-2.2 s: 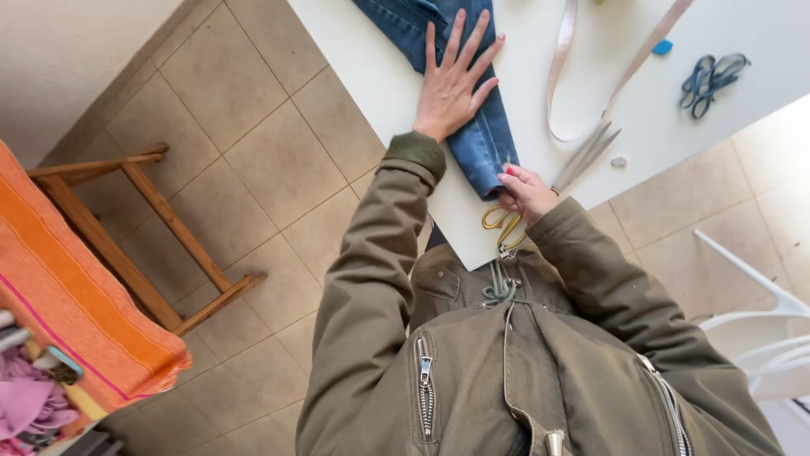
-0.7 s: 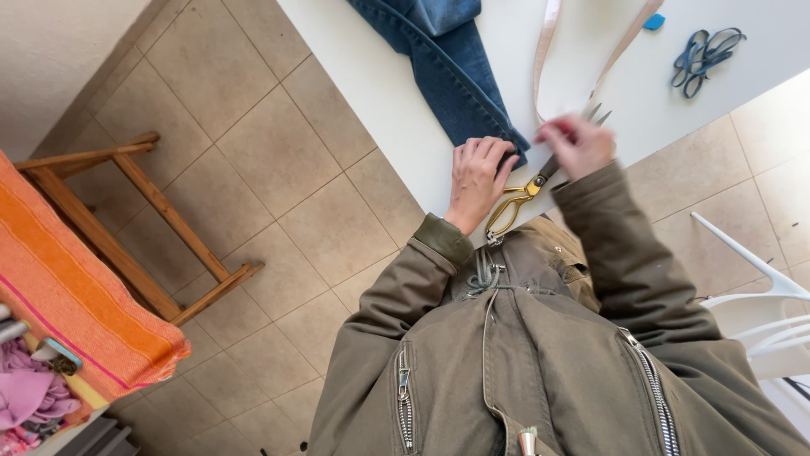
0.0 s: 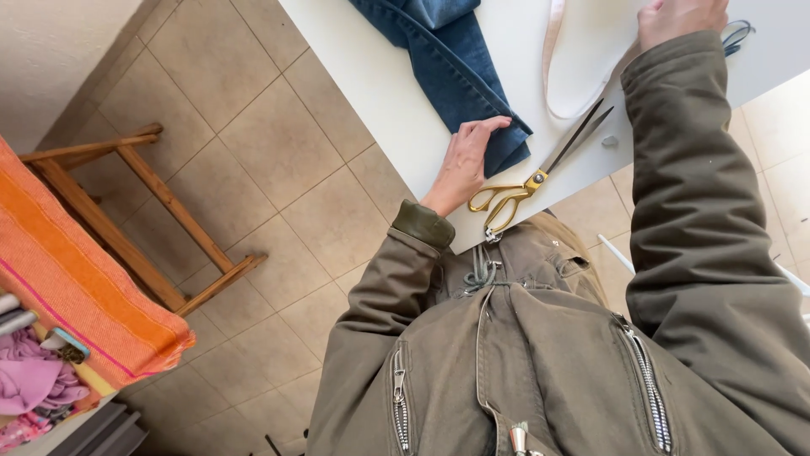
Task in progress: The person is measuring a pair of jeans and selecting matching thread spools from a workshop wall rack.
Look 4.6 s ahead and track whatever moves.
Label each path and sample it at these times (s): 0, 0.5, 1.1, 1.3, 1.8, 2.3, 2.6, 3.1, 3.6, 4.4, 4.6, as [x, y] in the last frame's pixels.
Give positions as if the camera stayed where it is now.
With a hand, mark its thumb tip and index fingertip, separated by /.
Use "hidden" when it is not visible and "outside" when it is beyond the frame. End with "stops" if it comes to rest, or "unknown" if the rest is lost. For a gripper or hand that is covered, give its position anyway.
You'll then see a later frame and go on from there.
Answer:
blue denim jeans: [449, 57] [419, 24] [418, 11] [413, 5] outside outside outside outside outside outside outside
red seam ripper: hidden hidden [557, 74] [568, 71] [579, 82] [583, 69] [580, 69] [579, 71] [584, 71] [608, 53] [616, 49]
pale pink measuring tape: [601, 86] [627, 85] [604, 27] [606, 13] outside outside outside outside outside outside outside
left hand: [476, 153]/[506, 122] [491, 84]/[500, 58] [512, 78]/[513, 38] [513, 74]/[515, 33] [513, 72]/[511, 30] [516, 60]/[509, 26] [518, 46]/[508, 25] [516, 48]/[506, 24] [515, 51]/[506, 28] [513, 42]/[515, 29] [537, 45]/[533, 38]
right hand: [668, 6]/[676, 1] outside [554, 81]/[560, 69] [557, 80]/[560, 63] [561, 85]/[563, 59] [557, 71]/[563, 44] [556, 71]/[560, 44] [554, 75]/[556, 48] [556, 73]/[559, 46] [575, 64]/[578, 55] [581, 65]/[584, 54]

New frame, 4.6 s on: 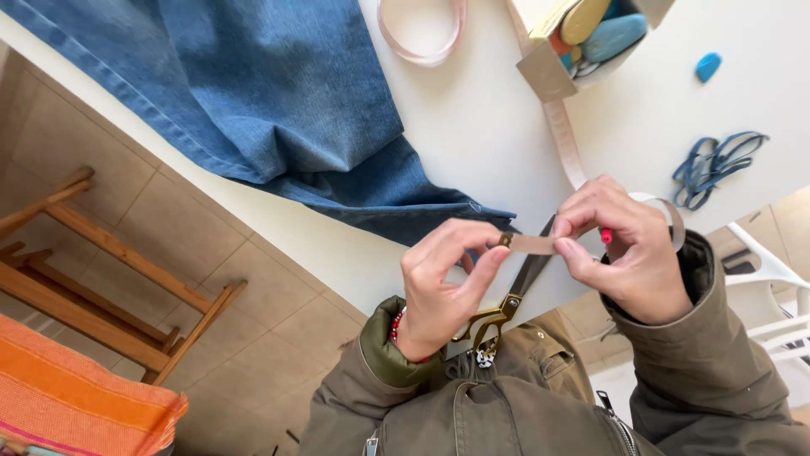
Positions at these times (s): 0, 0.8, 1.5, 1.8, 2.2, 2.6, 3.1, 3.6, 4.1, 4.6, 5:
red seam ripper: [606, 236] [623, 290] [629, 301] [623, 313] [595, 313] [588, 317] [593, 328] [619, 359] [598, 136] [597, 278] [685, 214]
pale pink measuring tape: [572, 165] [601, 206] [606, 215] [598, 226] [510, 233] [505, 245] [508, 250] [495, 287] [543, 156] [693, 237] [693, 237]
gold-handled tailor scissors: [511, 301] [511, 301] [511, 301] [511, 301] [511, 301] [511, 301] [511, 301] [511, 301] [515, 301] [533, 290] [611, 199]
small grey chalk piece: hidden hidden hidden hidden hidden hidden hidden hidden [592, 271] [642, 236] [688, 204]
left hand: [503, 244]/[495, 236] [518, 298]/[515, 304] [518, 301]/[514, 310] [513, 310]/[509, 318] [495, 293]/[496, 301] [478, 283]/[479, 290] [483, 292]/[484, 298] [482, 343]/[483, 338] [518, 327]/[494, 294] [521, 305]/[522, 284] [607, 221]/[606, 180]
right hand: [561, 245]/[564, 237] [576, 301]/[578, 296] [580, 318]/[584, 313] [574, 330]/[578, 328] [544, 327]/[543, 324] [537, 320]/[531, 318] [538, 330]/[536, 327] [552, 344]/[541, 340] [609, 102]/[599, 108] [584, 253]/[590, 246] [685, 189]/[703, 178]

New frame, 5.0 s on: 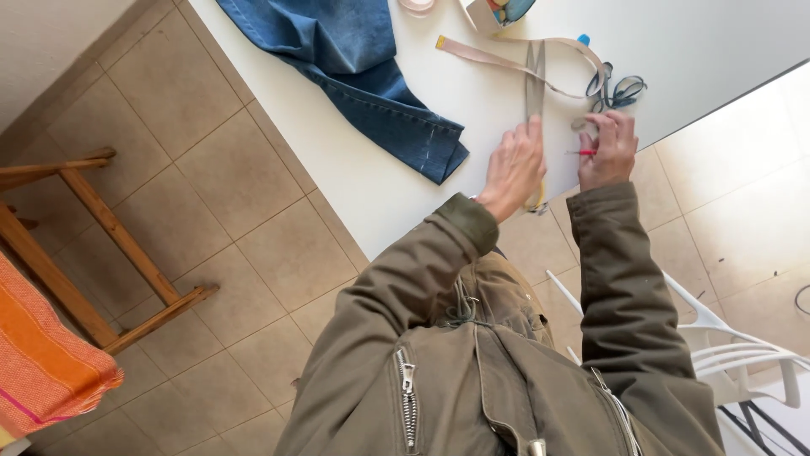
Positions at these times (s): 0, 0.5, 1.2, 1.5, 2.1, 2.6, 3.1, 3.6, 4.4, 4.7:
blue denim jeans: [354, 70] [356, 79] [365, 90] [378, 102] [384, 107] [385, 111] [380, 109] stops
red seam ripper: [585, 152] [505, 148] [462, 168] [481, 155] [475, 187] [465, 194] [463, 184] [466, 189] [465, 157] [463, 157]
gold-handled tailor scissors: [534, 133] [559, 108] stops
left hand: [534, 158]/[530, 119] [454, 165]/[445, 148] [429, 183]/[411, 177] [428, 182]/[423, 178] [443, 174]/[439, 167] [443, 176]/[438, 170] [441, 176]/[437, 168] [440, 178]/[434, 171] [426, 179]/[414, 177] [426, 180]/[416, 175]
right hand: [585, 135]/[591, 118] [491, 146]/[494, 132] [445, 174]/[443, 169] [452, 175]/[451, 171] [480, 197]/[468, 197] [471, 200]/[454, 211] [473, 188]/[458, 205] [475, 192]/[460, 200] [452, 171]/[453, 174] [453, 170]/[449, 174]

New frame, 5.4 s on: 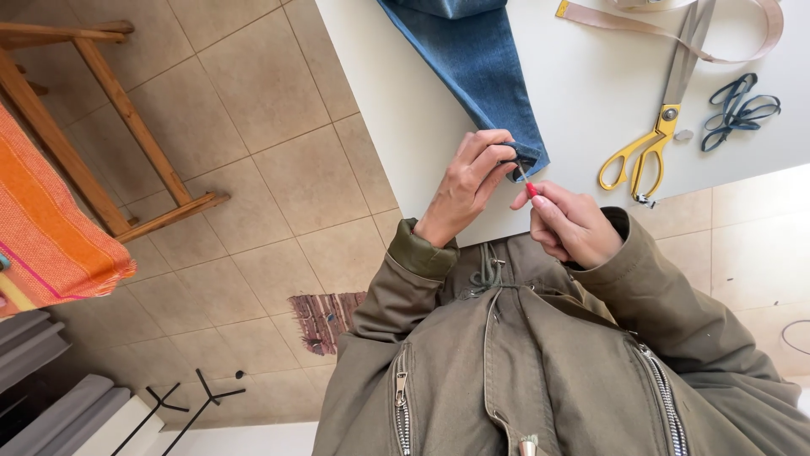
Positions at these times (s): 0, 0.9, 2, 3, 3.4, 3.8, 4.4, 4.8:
red seam ripper: [529, 187] [527, 184] [541, 141] [530, 189] [530, 184] [522, 178] [543, 142] [543, 139]
left hand: [514, 166]/[510, 158] [504, 181]/[510, 168] [499, 171]/[495, 168] [511, 170]/[506, 161] [511, 173]/[509, 164] [506, 174]/[508, 164] [493, 170]/[489, 164] [510, 163]/[508, 155]
right hand: [539, 199]/[517, 207] [542, 185]/[524, 203] [522, 152]/[523, 159] [545, 195]/[518, 213] [543, 185]/[517, 207] [538, 176]/[516, 197] [521, 155]/[529, 149] [535, 150]/[528, 150]

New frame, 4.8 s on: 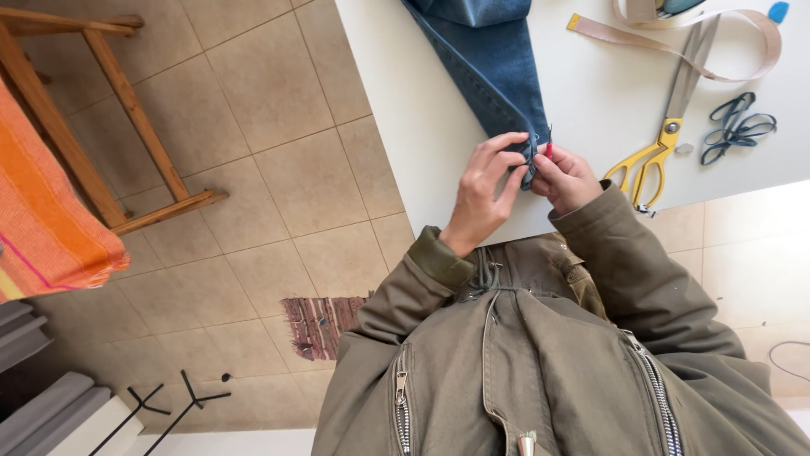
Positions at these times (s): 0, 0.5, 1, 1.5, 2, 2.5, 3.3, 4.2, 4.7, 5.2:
red seam ripper: [548, 148] [557, 151] [555, 147] [558, 134] [563, 120] [566, 131] [569, 139] [567, 128] stops
left hand: [519, 167]/[517, 160] [532, 150]/[529, 149] [536, 151]/[536, 143] [545, 163]/[547, 153] [537, 141]/[568, 115] [549, 140]/[565, 133] [551, 147]/[567, 141] [555, 148]/[567, 138] stops
right hand: [540, 158]/[533, 158] [561, 158]/[549, 167] [567, 145]/[551, 168] [562, 140]/[562, 154] [579, 126]/[568, 134] [580, 138]/[564, 146] [578, 152]/[576, 151] [582, 136]/[580, 144] [577, 134]/[576, 140] [576, 140]/[576, 148]

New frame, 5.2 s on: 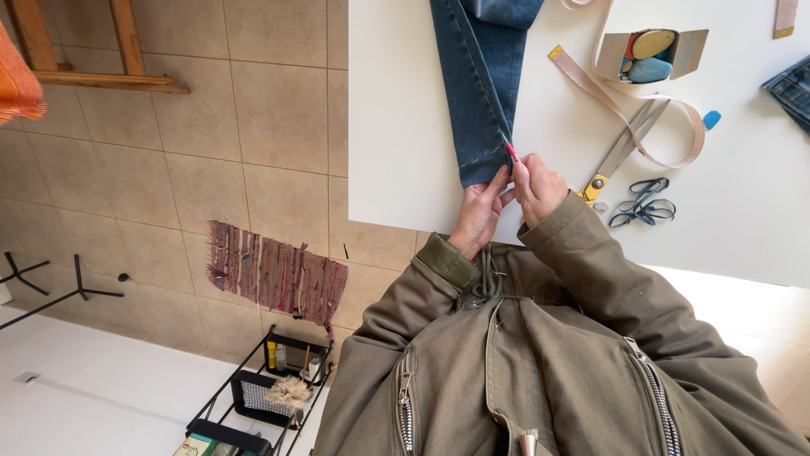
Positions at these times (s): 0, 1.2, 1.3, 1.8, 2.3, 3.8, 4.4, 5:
red seam ripper: [510, 149] [496, 129] [505, 125] [538, 133] [533, 163] [521, 123] [522, 124] [522, 155]
left hand: [501, 172]/[515, 166] [482, 150]/[476, 149] [476, 150]/[475, 148] [497, 150]/[493, 147] [511, 150]/[506, 146] [478, 146]/[479, 144] [491, 139]/[487, 135] [503, 142]/[499, 134]
right hand: [517, 166]/[516, 174] [497, 147]/[494, 149] [500, 142]/[501, 148] [548, 141]/[540, 155] [539, 174]/[539, 179] [512, 133]/[520, 131] [513, 136]/[520, 134] [527, 165]/[523, 169]

